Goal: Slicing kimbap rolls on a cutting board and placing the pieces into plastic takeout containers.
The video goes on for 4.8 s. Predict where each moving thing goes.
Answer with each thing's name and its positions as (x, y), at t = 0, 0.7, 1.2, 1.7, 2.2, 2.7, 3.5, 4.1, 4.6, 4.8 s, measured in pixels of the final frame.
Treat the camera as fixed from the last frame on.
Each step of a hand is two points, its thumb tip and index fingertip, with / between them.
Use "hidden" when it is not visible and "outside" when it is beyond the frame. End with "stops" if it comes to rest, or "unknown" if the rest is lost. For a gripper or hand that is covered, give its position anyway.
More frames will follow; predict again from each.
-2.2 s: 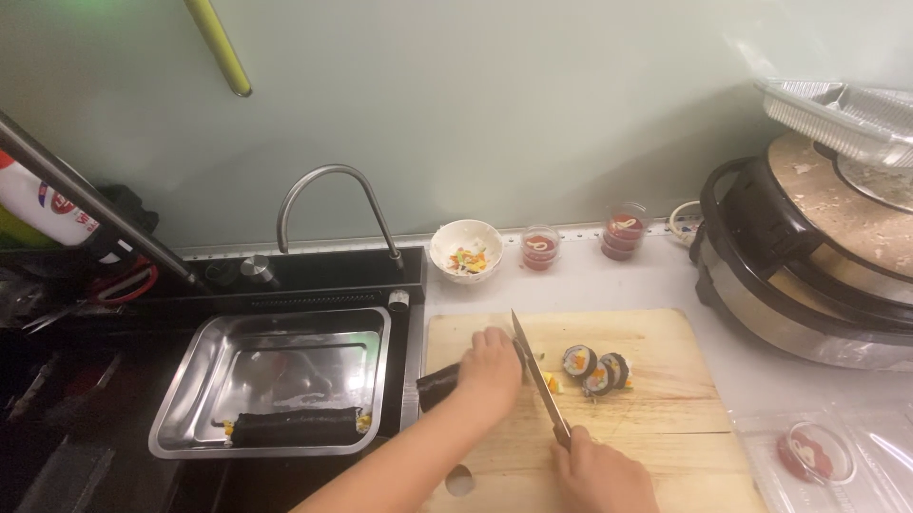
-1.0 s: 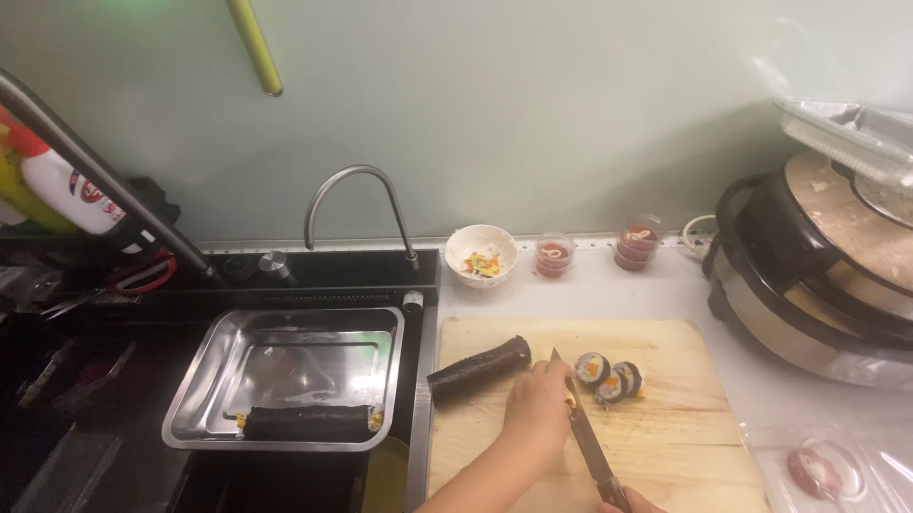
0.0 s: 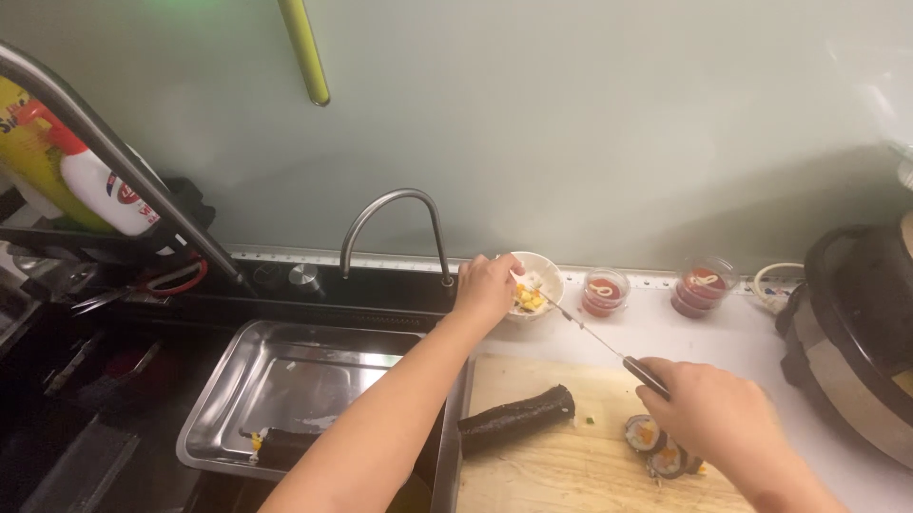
kitchen knife: (602, 342) (598, 329) (636, 338) (656, 352) (656, 353) (696, 348) (698, 360) (712, 368) (701, 370) (703, 374)
left hand: (511, 285)/(516, 275) (503, 298)/(480, 285) (583, 383)/(604, 372) (577, 411)/(614, 398) (584, 408)/(613, 387) (518, 281)/(533, 262) (533, 292)/(552, 265) (575, 368)/(584, 351) (517, 290)/(531, 260) (541, 309)/(538, 301)
right hand: (644, 389)/(645, 375) (612, 380)/(620, 380) (649, 392)/(652, 389) (669, 408)/(673, 404) (669, 413)/(673, 408) (707, 408)/(714, 401) (709, 424)/(713, 419) (725, 433)/(729, 432) (717, 437)/(721, 432) (719, 443)/(721, 442)

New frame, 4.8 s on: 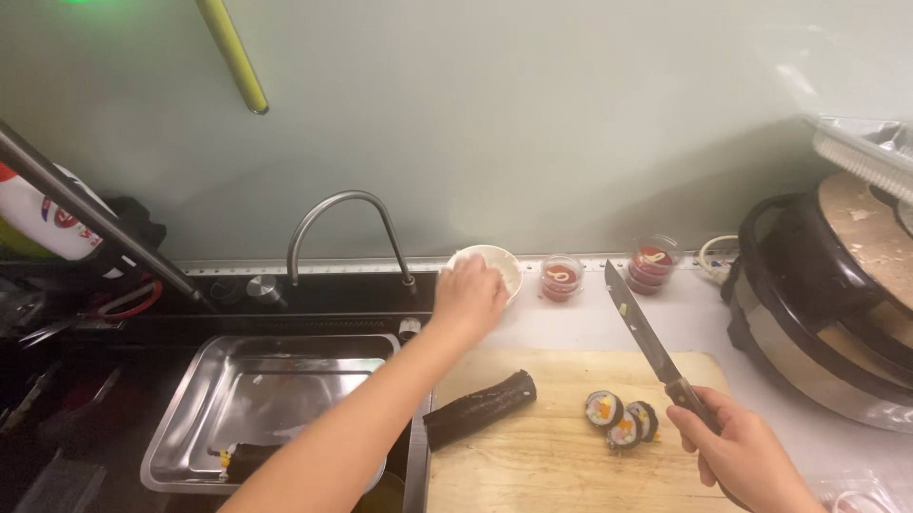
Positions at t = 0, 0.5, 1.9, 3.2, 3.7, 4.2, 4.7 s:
kitchen knife: (652, 346) (681, 378) (655, 422) (681, 415) (633, 414) (601, 428) (600, 425)
seaweed-wrapped kimbap roll: (481, 409) (497, 408) (503, 441) (524, 423) (521, 419) (529, 431) (533, 425)
left hand: (498, 299)/(495, 292) (526, 429)/(519, 385) (490, 424)/(525, 395) (560, 448)/(551, 403) (563, 436)/(548, 385) (559, 449)/(552, 410) (578, 446)/(558, 388)
right hand: (668, 409)/(672, 408) (698, 453)/(700, 448) (662, 500)/(668, 494) (680, 488)/(683, 487) (646, 491)/(653, 485) (625, 506)/(637, 498) (623, 508)/(637, 494)

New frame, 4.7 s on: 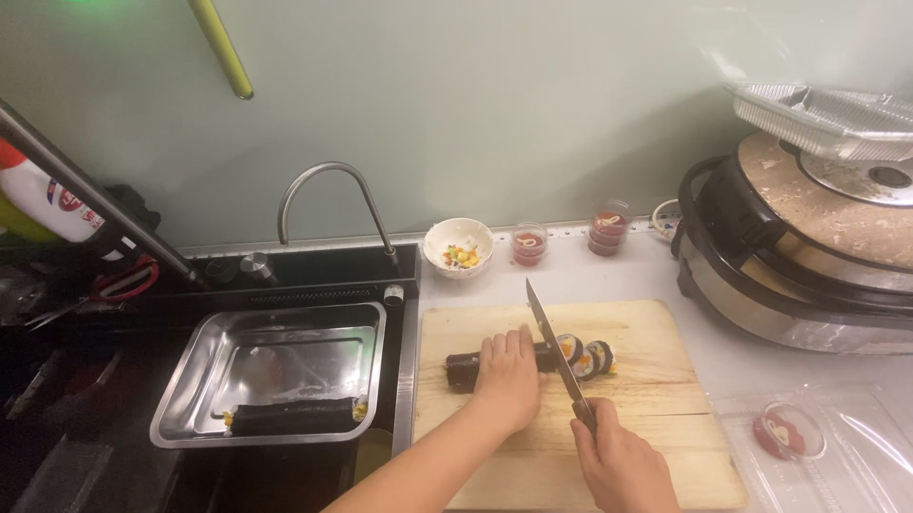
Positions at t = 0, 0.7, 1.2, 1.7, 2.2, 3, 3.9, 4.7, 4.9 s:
kitchen knife: (559, 359) (557, 376) (543, 346) (539, 346) (540, 355) (556, 394) (532, 344) (545, 387) (529, 350)
left hand: (542, 379)/(523, 332) (541, 383)/(525, 350) (538, 385)/(527, 351) (530, 376)/(527, 349) (533, 381)/(525, 347) (534, 387)/(524, 344) (522, 382)/(515, 351) stops
right hand: (579, 424)/(592, 414) (567, 441)/(584, 439) (553, 401)/(564, 416) (549, 401)/(562, 417) (550, 410)/(565, 430) (573, 464)/(599, 469) (538, 396)/(559, 413) (553, 444)/(576, 448) (541, 411)/(560, 424)

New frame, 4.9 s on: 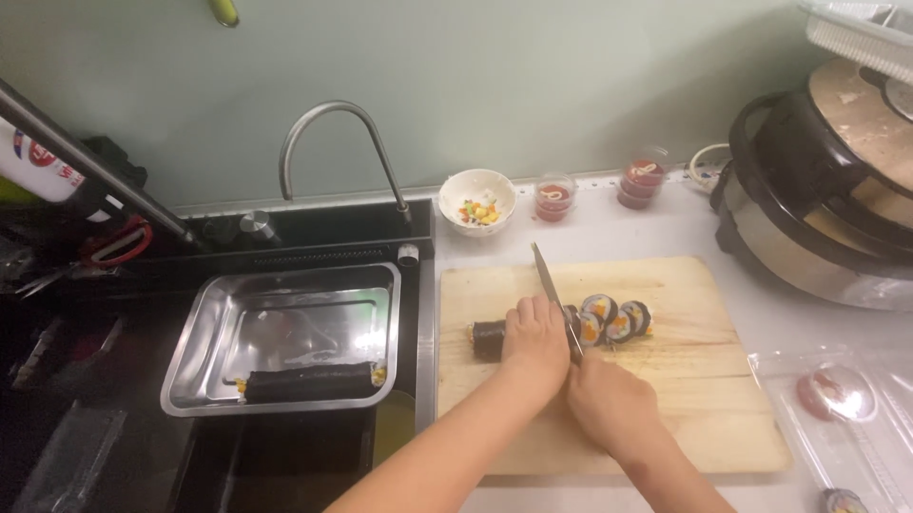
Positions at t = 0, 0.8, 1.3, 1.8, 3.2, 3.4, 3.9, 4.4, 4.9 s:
kitchen knife: (561, 312) (582, 344) (565, 319) (562, 334) (570, 340) (572, 330) (551, 339) (550, 334) (538, 310)
left hand: (553, 338)/(545, 311) (534, 349)/(532, 311) (538, 342)/(534, 312) (540, 341)/(535, 313) (542, 344)/(525, 307) (531, 346)/(521, 300) (529, 342)/(516, 310) stops
right hand: (575, 375)/(594, 388) (597, 415)/(621, 422) (572, 375)/(588, 393) (572, 396)/(588, 412) (582, 404)/(598, 423) (581, 398)/(599, 418) (564, 406)/(587, 413) (560, 405)/(585, 414) (546, 374)/(568, 380)

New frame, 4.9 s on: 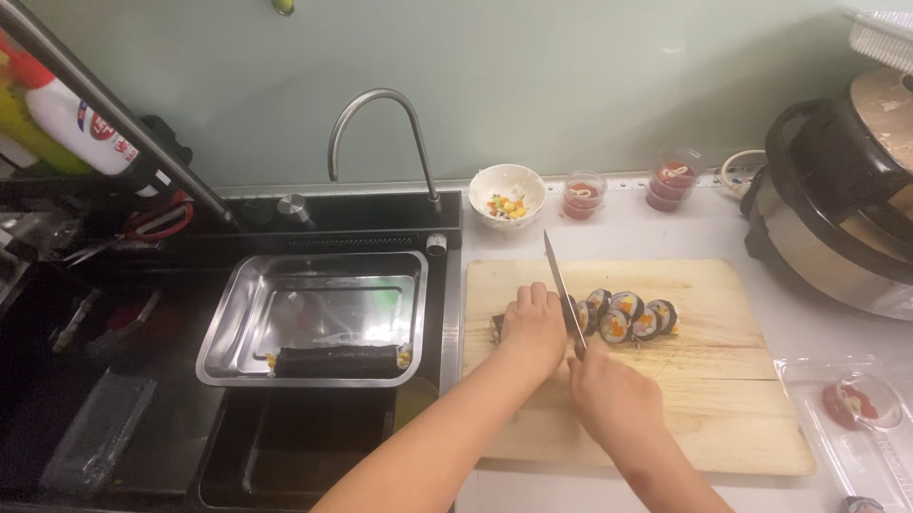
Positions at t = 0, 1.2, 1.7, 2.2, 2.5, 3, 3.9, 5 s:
kitchen knife: (568, 304) (586, 370) (584, 327) (575, 341) (561, 308) (566, 322) (579, 374) (598, 329)
seaweed-wrapped kimbap roll: (531, 322) (532, 326) (530, 319) (530, 323) (529, 321) (530, 321) (529, 323) (512, 320)
left hand: (553, 333)/(545, 302) (554, 325)/(548, 300) (535, 339)/(532, 295) (538, 338)/(534, 306) (537, 340)/(535, 306) (540, 334)/(536, 309) stops
right hand: (573, 366)/(595, 374) (597, 431)/(622, 438) (593, 401)/(621, 412) (585, 411)/(611, 417) (570, 369)/(590, 380) (572, 382)/(595, 389) (587, 435)/(612, 442) (615, 399)/(628, 413)

